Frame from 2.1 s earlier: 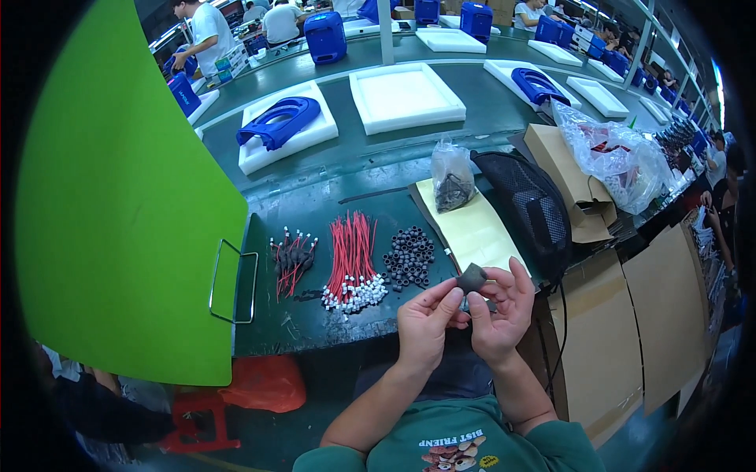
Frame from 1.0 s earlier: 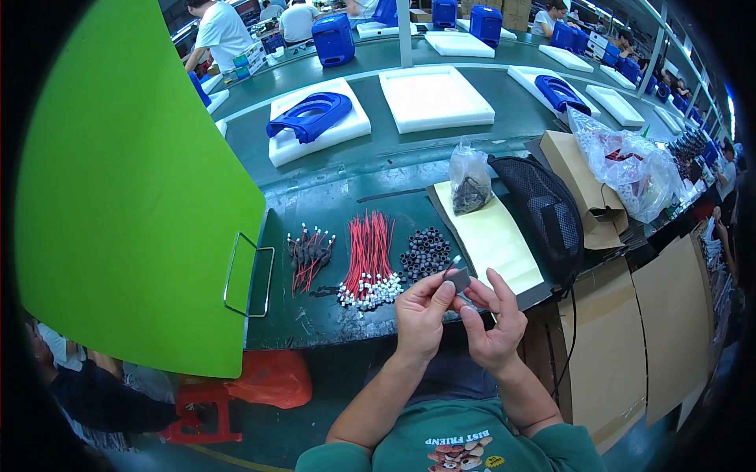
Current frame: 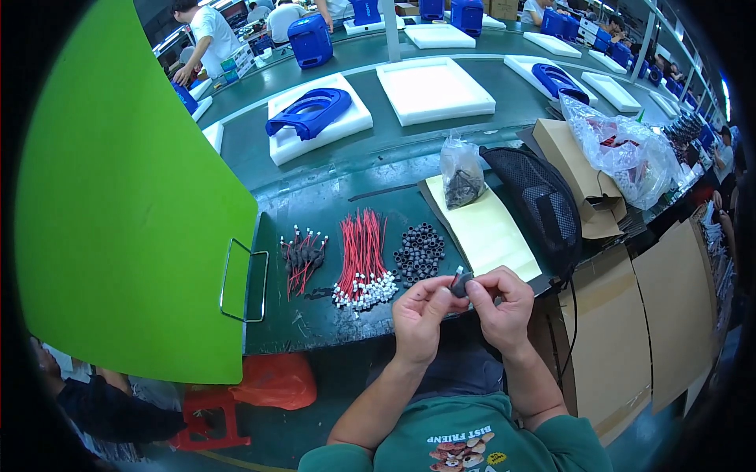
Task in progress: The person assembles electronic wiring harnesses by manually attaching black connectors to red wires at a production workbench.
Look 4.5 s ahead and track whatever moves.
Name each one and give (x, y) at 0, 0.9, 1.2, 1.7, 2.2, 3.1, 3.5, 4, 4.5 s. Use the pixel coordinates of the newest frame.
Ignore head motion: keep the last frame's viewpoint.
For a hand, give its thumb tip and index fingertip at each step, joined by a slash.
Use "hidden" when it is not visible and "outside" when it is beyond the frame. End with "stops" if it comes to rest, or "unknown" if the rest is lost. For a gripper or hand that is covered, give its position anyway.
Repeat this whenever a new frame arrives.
red wire lead with black foam wrap: (461, 284) (456, 285) (451, 289) (464, 297) (349, 271) (315, 259) hidden hidden hidden
left hand: (448, 287)/(452, 279) (451, 283)/(455, 277) (449, 286)/(458, 279) (462, 309)/(465, 306) (346, 277)/(347, 278) (326, 261)/(308, 248) (384, 273)/(379, 264) (410, 283)/(405, 280) (405, 282)/(406, 276)
right hand: (471, 284)/(474, 286) (467, 287)/(471, 288) (465, 289)/(473, 289) (464, 300)/(457, 291) (440, 275)/(442, 263) (428, 282)/(431, 281) (426, 286)/(427, 281) (437, 276)/(439, 273) (436, 276)/(438, 273)

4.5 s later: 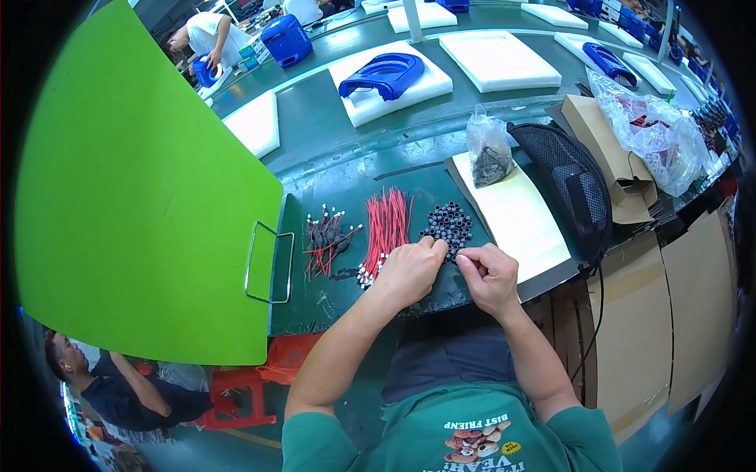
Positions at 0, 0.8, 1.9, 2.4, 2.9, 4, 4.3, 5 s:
red and black wire with white plug: hidden (405, 253) (467, 280) (422, 323) (429, 317) (433, 314) (443, 320) (457, 313)
small black ferrite ring: hidden hidden hidden hidden (404, 297) (420, 297) (429, 303) (450, 317)
left hand: (433, 262)/(434, 256) (330, 260)/(333, 245) (431, 313)/(452, 309) (376, 290)/(399, 279) (378, 293)/(406, 287) (396, 291)/(424, 290) (420, 298)/(430, 288) (444, 311)/(457, 310)
right hand: (464, 257)/(465, 254) (403, 256)/(411, 252) (459, 285)/(448, 276) (434, 328)/(433, 330) (437, 323)/(439, 326) (438, 319)/(438, 320) (440, 312)/(434, 315) (469, 286)/(462, 294)

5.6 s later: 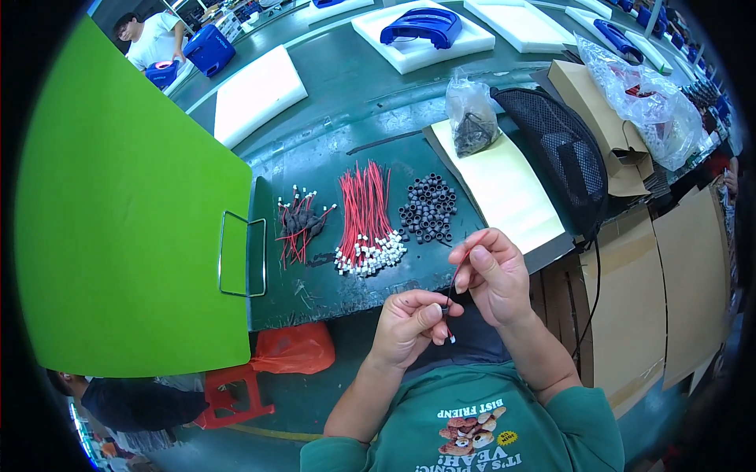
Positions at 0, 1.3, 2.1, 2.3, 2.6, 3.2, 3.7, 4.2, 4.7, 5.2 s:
red and black wire with white plug: (451, 289) (442, 290) (438, 287) (443, 307) (449, 318) (448, 317) (477, 304) (505, 278) (511, 261) (500, 243)
small black ferrite ring: (445, 310) (435, 294) (434, 291) (438, 300) (444, 315) hidden hidden (506, 282) (510, 259) (503, 238)
left hand: (431, 305)/(443, 294) (422, 292)/(425, 288) (421, 291)/(430, 285) (423, 295)/(433, 291) (433, 306)/(442, 304) (444, 321)/(456, 318) (461, 304)/(465, 295) (500, 286)/(512, 282) (507, 260)/(511, 269) (505, 241)/(504, 241)
right hand: (479, 244)/(467, 239) (454, 302)/(461, 300) (441, 307)/(442, 298) (448, 293)/(446, 276) (441, 300)/(435, 297) (439, 262)/(442, 270) (490, 305)/(498, 301) (497, 340)/(511, 333) (500, 312)/(510, 308) (528, 275)/(530, 259)

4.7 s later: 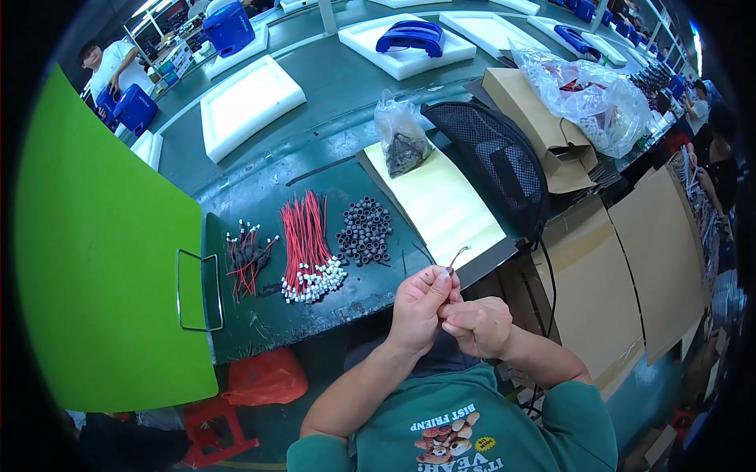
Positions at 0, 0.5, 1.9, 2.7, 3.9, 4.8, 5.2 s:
red and black wire with white plug: (450, 274) (439, 257) (446, 248) (455, 278) (438, 271) (431, 271) (434, 289)
small black ferrite ring: (449, 271) (441, 251) (447, 245) (455, 279) hidden hidden hidden
black foam tape strip: (489, 263) (489, 263) (494, 293) (501, 288) (457, 258) (452, 273) (456, 286)
left hand: (446, 273)/(451, 281) (443, 255)/(443, 254) (444, 250)/(443, 251) (456, 281)/(454, 283) (443, 275)/(449, 266) (421, 278)/(433, 273) (417, 290)/(430, 286)
right hand: (446, 324)/(454, 319) (470, 285)/(470, 269) (495, 315)/(496, 313) (512, 276)/(513, 274) (503, 270)/(483, 246) (483, 292)/(476, 266) (476, 274)/(467, 259)

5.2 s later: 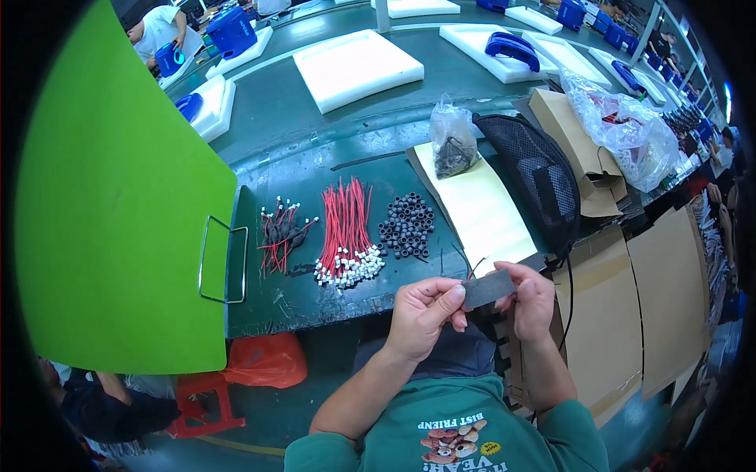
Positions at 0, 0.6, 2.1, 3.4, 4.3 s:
red and black wire with white plug: (469, 289) (464, 295) (470, 285) (345, 259) hidden
black foam tape strip: (488, 289) (479, 296) (471, 285) hidden hidden
left hand: (453, 288)/(466, 286) (459, 288)/(469, 292) (463, 287)/(466, 283) (348, 262)/(349, 262) (274, 238)/(270, 241)
right hand: (508, 280)/(500, 266) (492, 294)/(498, 270) (481, 285)/(490, 253) (431, 268)/(431, 252) (418, 274)/(419, 261)

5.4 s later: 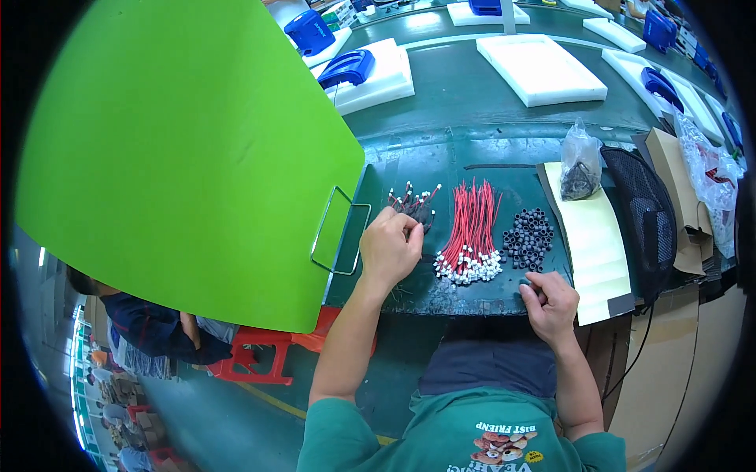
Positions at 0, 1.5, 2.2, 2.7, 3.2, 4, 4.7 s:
red and black wire with white plug: hidden (547, 277) (554, 268) (556, 283) (528, 307) (522, 329) (550, 311)
small black ferrite ring: hidden hidden hidden hidden (499, 287) (517, 309) (532, 328)
left hand: (417, 225)/(412, 229) (519, 308)/(514, 309) (498, 259)/(495, 256) (509, 265)/(517, 256) (493, 290)/(503, 272) (523, 321)/(529, 319) (525, 321)/(528, 323)
right hand: (527, 285)/(532, 276) (541, 272)/(531, 264) (553, 263)/(545, 249) (560, 279)/(547, 266) (536, 314)/(533, 314) (536, 316)/(533, 308) (576, 291)/(566, 276)

